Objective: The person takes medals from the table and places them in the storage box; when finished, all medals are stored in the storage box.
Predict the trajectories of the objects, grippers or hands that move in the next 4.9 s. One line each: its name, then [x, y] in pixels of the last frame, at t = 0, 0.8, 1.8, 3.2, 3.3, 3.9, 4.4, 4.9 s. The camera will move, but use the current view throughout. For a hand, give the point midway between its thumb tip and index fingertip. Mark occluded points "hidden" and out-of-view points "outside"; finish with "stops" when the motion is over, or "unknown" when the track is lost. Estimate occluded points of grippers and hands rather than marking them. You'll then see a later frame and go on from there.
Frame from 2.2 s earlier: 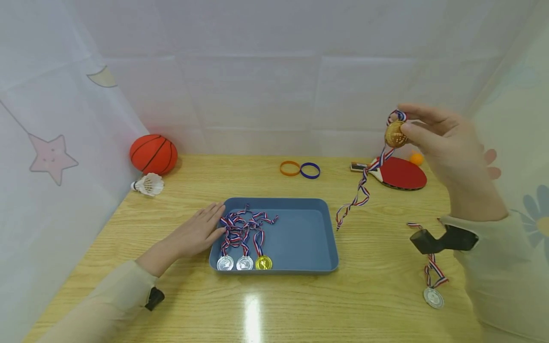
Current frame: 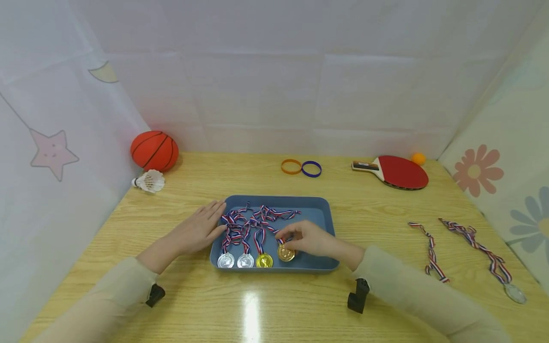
bronze medal with striped ribbon: [287, 252] [283, 262] stops
silver medal with striped ribbon: [441, 278] [441, 278] [441, 278] [441, 278] [436, 298] [433, 296] [420, 251] [417, 227]
right hand: [273, 243] [274, 256] [285, 239] [429, 267] [428, 270] [423, 266] [426, 237] [421, 205]

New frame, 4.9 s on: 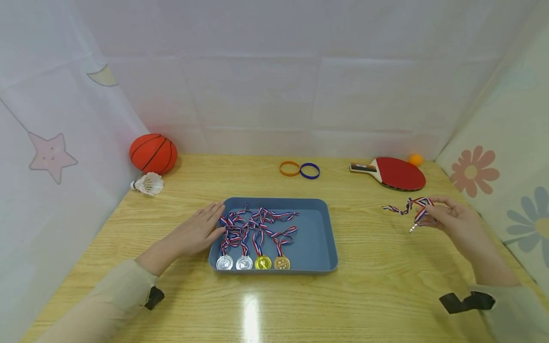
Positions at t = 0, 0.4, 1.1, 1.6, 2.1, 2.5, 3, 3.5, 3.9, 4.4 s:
silver medal with striped ribbon: [413, 228] [392, 221] [335, 229] [306, 248] [303, 260] stops
right hand: [418, 206] [392, 191] [328, 195] [293, 218] [284, 230] [284, 236] [290, 231] [328, 213] [391, 210] [465, 233]

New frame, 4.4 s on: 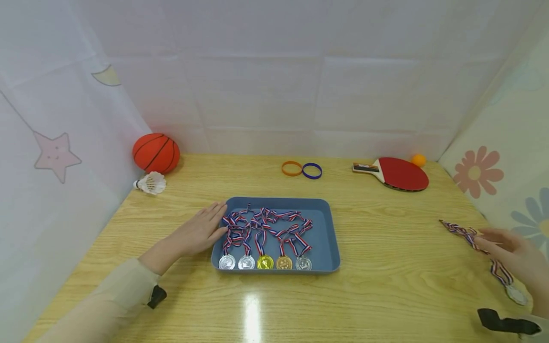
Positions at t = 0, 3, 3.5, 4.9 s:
silver medal with striped ribbon: [516, 295] [457, 210] [415, 193] [328, 223]
right hand: [469, 234] [451, 185] [406, 165] [313, 199]

